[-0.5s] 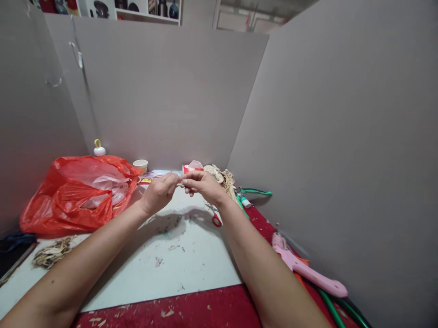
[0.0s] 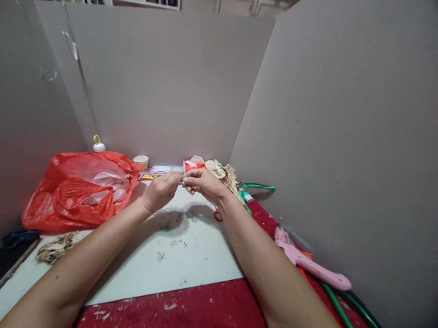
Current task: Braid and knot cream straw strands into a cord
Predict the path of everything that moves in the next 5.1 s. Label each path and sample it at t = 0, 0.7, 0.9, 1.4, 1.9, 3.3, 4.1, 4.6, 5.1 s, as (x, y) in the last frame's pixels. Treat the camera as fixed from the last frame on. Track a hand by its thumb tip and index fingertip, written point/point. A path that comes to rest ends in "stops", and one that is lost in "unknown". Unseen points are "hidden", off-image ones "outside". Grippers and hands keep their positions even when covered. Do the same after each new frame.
bunch of cream straw strands: (181, 182) (178, 179) (165, 206) (169, 197) (175, 213) (173, 210) (175, 208) (172, 209) (172, 216)
left hand: (176, 183)/(184, 184) (176, 177)/(177, 175) (175, 177)/(177, 175) (171, 173)/(171, 170) (165, 168)/(167, 170) (176, 195)/(177, 190) (179, 189)/(180, 191) (180, 181)/(182, 188) (182, 184)/(183, 192)
right hand: (183, 181)/(183, 182) (188, 179)/(188, 180) (189, 178)/(189, 180) (187, 181)/(187, 183) (183, 175)/(187, 165) (175, 180)/(174, 175) stops

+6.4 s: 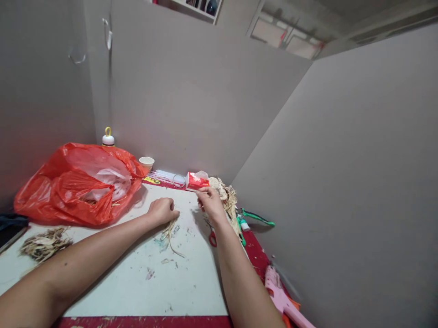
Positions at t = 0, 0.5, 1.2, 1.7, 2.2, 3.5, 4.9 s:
bunch of cream straw strands: (170, 227) (172, 214) (170, 220) (169, 219) (165, 218) (168, 221) (179, 215)
left hand: (177, 212)/(171, 212) (181, 204)/(179, 206) (187, 205)/(184, 201) (188, 198)/(185, 195) (186, 194)/(184, 194) (184, 191)/(182, 192) (188, 197)/(186, 198)
right hand: (197, 191)/(200, 193) (187, 197)/(186, 195) (183, 198)/(184, 196) (197, 186)/(191, 188) (186, 197)/(187, 199) (186, 189)/(187, 194) (191, 193)/(190, 198)

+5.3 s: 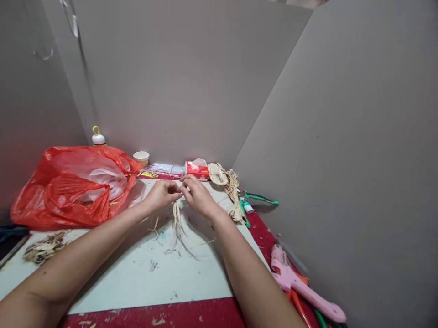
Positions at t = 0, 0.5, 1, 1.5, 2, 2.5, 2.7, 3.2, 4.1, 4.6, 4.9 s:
bunch of cream straw strands: (177, 212) (159, 201) (158, 202) (159, 201) (159, 201) (160, 202) (159, 201) (159, 196) (155, 194) stops
left hand: (181, 195)/(179, 198) (181, 183)/(176, 184) (183, 187)/(178, 187) (184, 187)/(178, 187) (183, 186)/(178, 187) (184, 189)/(178, 188) (183, 188)/(178, 187) (183, 187)/(178, 186) (181, 185)/(176, 185) stops

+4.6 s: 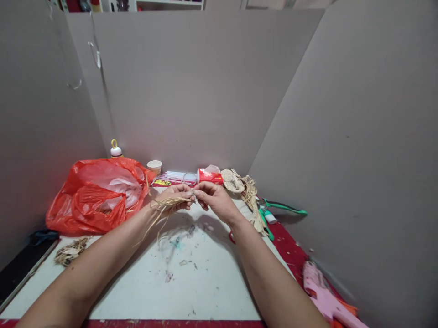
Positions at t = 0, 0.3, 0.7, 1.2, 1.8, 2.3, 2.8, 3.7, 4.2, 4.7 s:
bunch of cream straw strands: (170, 202) (172, 201) (175, 198) (173, 197) (173, 197) (173, 199) (176, 202) (191, 212) (182, 210) (184, 214)
right hand: (196, 191)/(196, 193) (195, 189)/(196, 192) (196, 188)/(198, 192) (198, 189)/(198, 192) (198, 187)/(201, 192) (195, 189)/(197, 195) (195, 190)/(196, 196) (198, 186)/(193, 181) (195, 193)/(194, 192) (195, 194)/(195, 194)

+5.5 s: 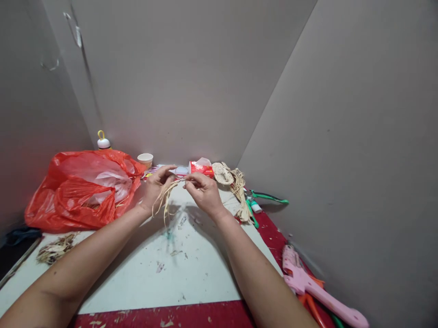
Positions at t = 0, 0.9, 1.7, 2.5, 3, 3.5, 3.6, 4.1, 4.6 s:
bunch of cream straw strands: (166, 191) (180, 205) (180, 202) (191, 193) (187, 205) (186, 202) (187, 201) (182, 196) (182, 199)
left hand: (174, 177)/(176, 169) (186, 186)/(183, 190) (185, 184)/(181, 189) (167, 170)/(170, 180) (189, 191)/(185, 188) (182, 182)/(180, 181) (183, 185)/(181, 182) (180, 183)/(177, 179) (181, 188)/(180, 185)
right hand: (187, 183)/(184, 184) (190, 180)/(191, 181) (189, 176)/(193, 184) (205, 168)/(205, 176) (186, 177)/(191, 186) (181, 190)/(184, 195) (181, 189)/(184, 194) (194, 177)/(196, 185) (183, 190)/(186, 193)

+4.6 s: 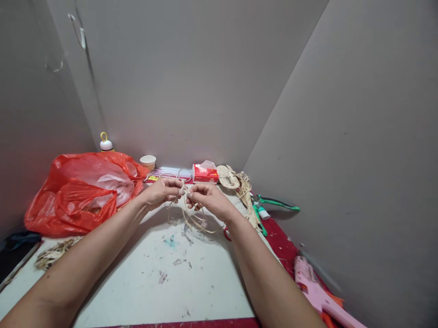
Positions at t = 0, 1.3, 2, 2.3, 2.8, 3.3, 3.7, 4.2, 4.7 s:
bunch of cream straw strands: (187, 204) (188, 204) (185, 200) (185, 201) (184, 199) (177, 195) (180, 211) (184, 206) (201, 214)
left hand: (186, 193)/(184, 189) (187, 193)/(185, 192) (184, 199)/(182, 194) (188, 189)/(184, 191) (187, 183)/(183, 186) (186, 184)/(182, 185) (192, 197)/(192, 194) (188, 194)/(191, 193) (187, 192)/(191, 197)
right hand: (188, 195)/(191, 199) (186, 196)/(193, 201) (184, 198)/(190, 205) (184, 198)/(188, 203) (183, 195)/(183, 205) (194, 183)/(194, 183) (187, 193)/(191, 208) (187, 190)/(193, 203) (190, 180)/(192, 189)

